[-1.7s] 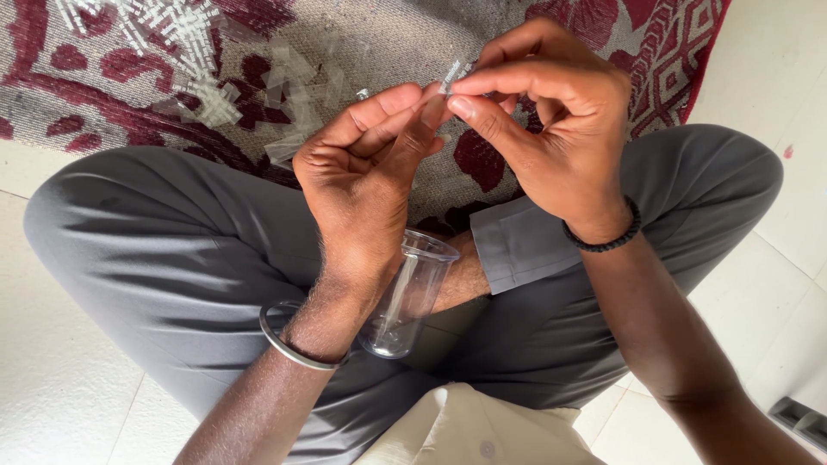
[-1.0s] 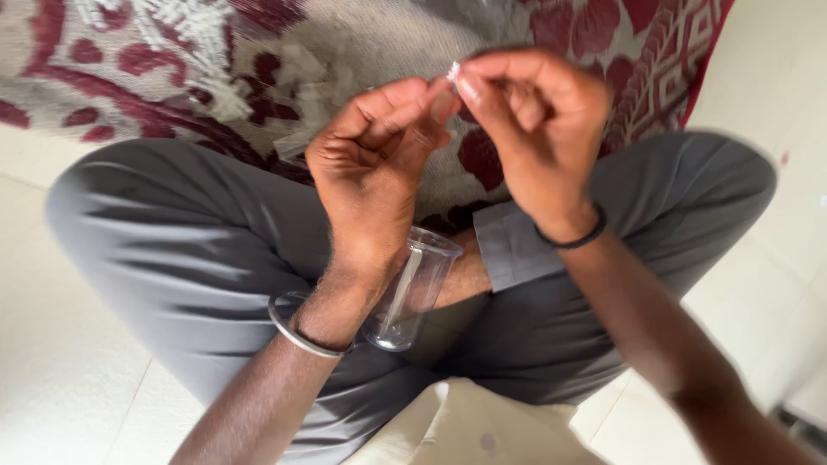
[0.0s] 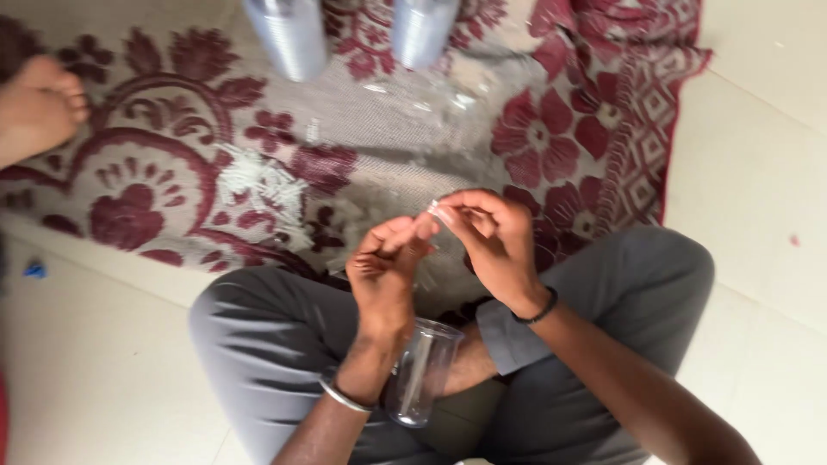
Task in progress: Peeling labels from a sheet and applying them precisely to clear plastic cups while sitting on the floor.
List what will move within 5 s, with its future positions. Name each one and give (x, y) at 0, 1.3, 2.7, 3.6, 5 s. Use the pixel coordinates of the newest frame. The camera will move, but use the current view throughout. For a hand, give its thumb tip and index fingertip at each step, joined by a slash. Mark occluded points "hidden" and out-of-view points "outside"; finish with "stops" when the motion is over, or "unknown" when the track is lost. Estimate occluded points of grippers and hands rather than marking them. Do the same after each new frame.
right hand: (444, 213)/(438, 205) (455, 204)/(450, 197) (461, 208)/(454, 202) (451, 211)/(450, 202) (458, 208)/(454, 201)

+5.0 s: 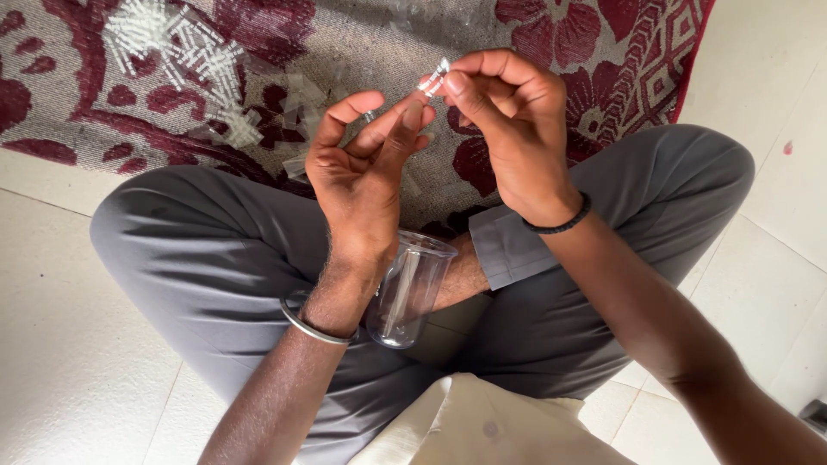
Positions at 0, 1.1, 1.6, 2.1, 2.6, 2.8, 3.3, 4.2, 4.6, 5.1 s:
small clear label with white text: (435, 79) (430, 96) (440, 94) (449, 88) (440, 73) (439, 72) (445, 68) (444, 65) (452, 57) (456, 51)
right hand: (457, 83)/(451, 73) (447, 105)/(459, 100) (449, 96)/(469, 96) (464, 91)/(476, 82) (460, 80)/(467, 65) (462, 78)/(464, 63) (466, 71)/(462, 69) (464, 66)/(465, 54) (470, 61)/(474, 46) (476, 55)/(477, 43)

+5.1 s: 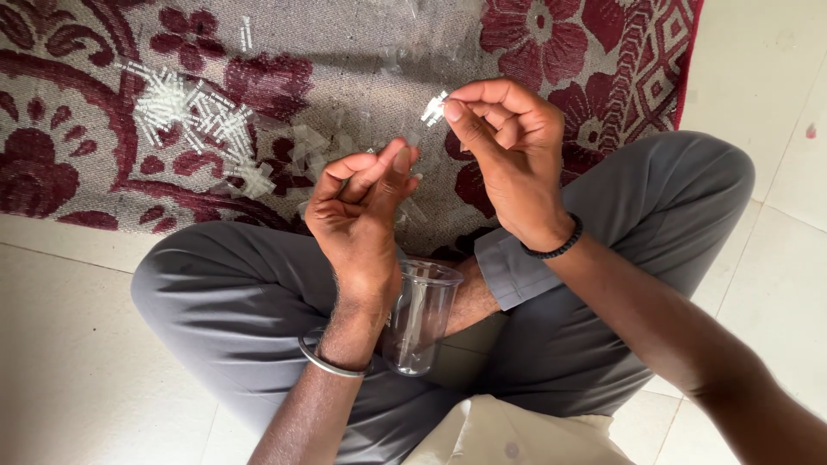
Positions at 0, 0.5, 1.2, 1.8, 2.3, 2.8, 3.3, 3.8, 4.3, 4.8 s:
small clear label with white text: (434, 108) (464, 104) (505, 183) (485, 173) (472, 174) (464, 175) (484, 192) (488, 201) (486, 204) (498, 206)
left hand: (393, 163)/(380, 157) (398, 166)/(388, 148) (491, 214)/(490, 188) (477, 204)/(480, 186) (477, 186)/(467, 185) (470, 190)/(459, 184) (466, 224)/(453, 222) (485, 239)/(473, 232) (477, 239)/(467, 238) (481, 239)/(473, 235)
right hand: (452, 110)/(452, 100) (473, 112)/(482, 103) (493, 198)/(523, 191) (474, 198)/(506, 205) (473, 206)/(483, 198) (467, 210)/(479, 202) (530, 183)/(509, 161) (515, 189)/(483, 171) (514, 195)/(489, 190) (537, 184)/(517, 201)

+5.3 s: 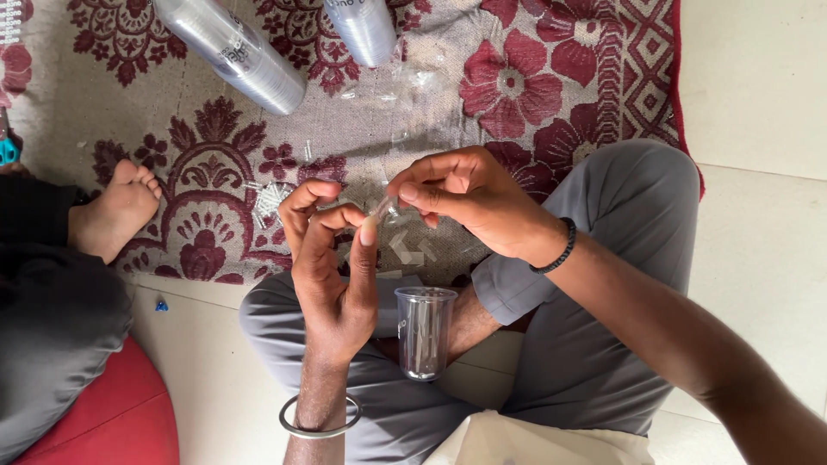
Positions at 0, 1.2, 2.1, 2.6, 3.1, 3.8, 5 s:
clear plastic cup: (424, 332) (424, 332) (381, 304) (359, 315) (351, 311) (370, 305) (370, 305)
small clear label with white text: (384, 207) (385, 190) (419, 248) (416, 276) (408, 302) (402, 316) (396, 317)
left hand: (371, 226)/(367, 227) (348, 234)/(346, 229) (358, 275)/(356, 282) (358, 306)/(341, 299) (351, 310)/(337, 293) (386, 338)/(379, 331) (385, 334)/(385, 339)
right hand: (409, 195)/(392, 193) (406, 181)/(404, 185) (437, 235)/(435, 238) (433, 263)/(431, 265) (416, 286)/(417, 287) (414, 299)/(418, 300) (411, 303)/(417, 303)

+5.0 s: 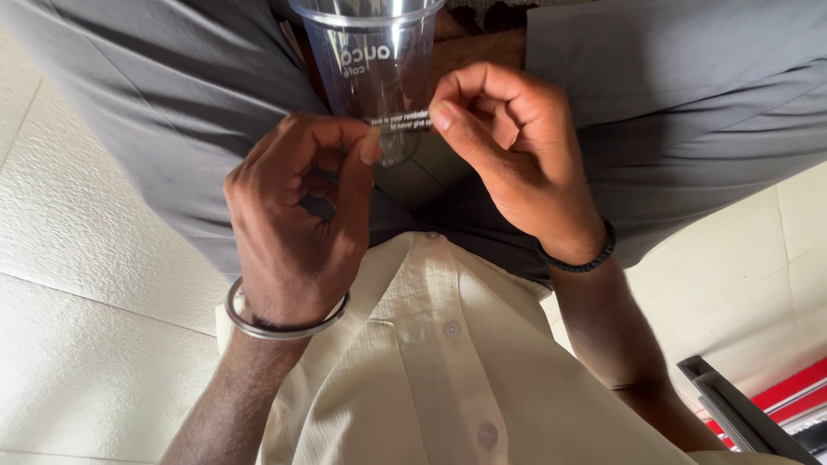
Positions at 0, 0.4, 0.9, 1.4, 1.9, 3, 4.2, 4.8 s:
clear plastic cup: (376, 71) (376, 71) (392, 73) (403, 66) (405, 64) (403, 49) (417, 32) (434, 39)
small clear label with white text: (401, 121) (404, 103) (423, 115) (426, 105) (432, 101) (426, 87) (424, 96) (456, 108)
left hand: (374, 139)/(368, 147) (365, 125)/(358, 143) (375, 137)/(362, 124) (391, 141)/(359, 103) (432, 130)/(334, 65) (429, 114)/(341, 51) (446, 129)/(363, 45) (472, 145)/outside
right hand: (438, 114)/(438, 119) (439, 99)/(441, 107) (444, 120)/(448, 136) (449, 112)/(444, 121) (467, 104)/(461, 104) (462, 86)/(468, 87) (478, 95)/(489, 12) (465, 134)/(496, 24)

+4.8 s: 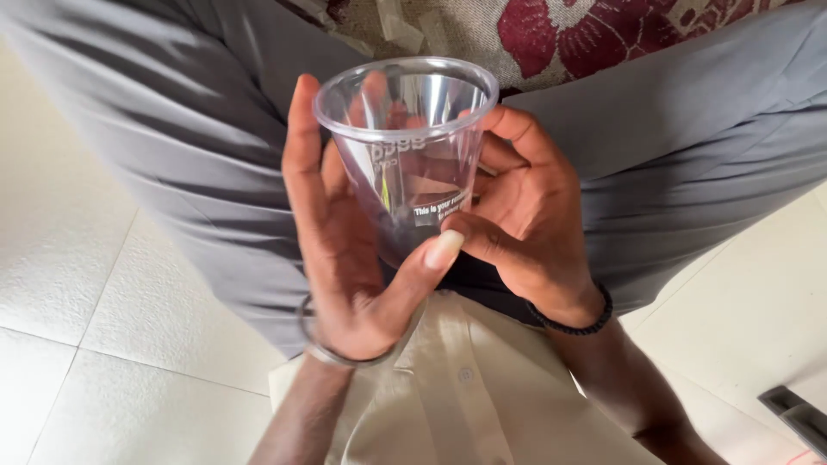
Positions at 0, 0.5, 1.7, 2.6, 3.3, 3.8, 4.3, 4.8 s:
clear plastic cup: (411, 155) (412, 157) (422, 153) (421, 159) (422, 163) (437, 176) (539, 205) (629, 234)
small clear label with white text: (439, 207) hidden (459, 213) (459, 210) (452, 213) (461, 222) (550, 253) hidden
left hand: (453, 243)/(303, 103) (434, 223)/(303, 130) (428, 210)/(307, 134) (444, 216)/(303, 147) (444, 221)/(310, 137) (442, 244)/(323, 132) (526, 220)/(491, 59) (686, 229)/(668, 36)
right hand: (452, 225)/(470, 124) (453, 228)/(476, 114) (457, 222)/(470, 111) (466, 213)/(472, 115) (465, 212)/(473, 120) (476, 224)/(488, 141) (620, 269)/(737, 106) (633, 287)/(635, 233)

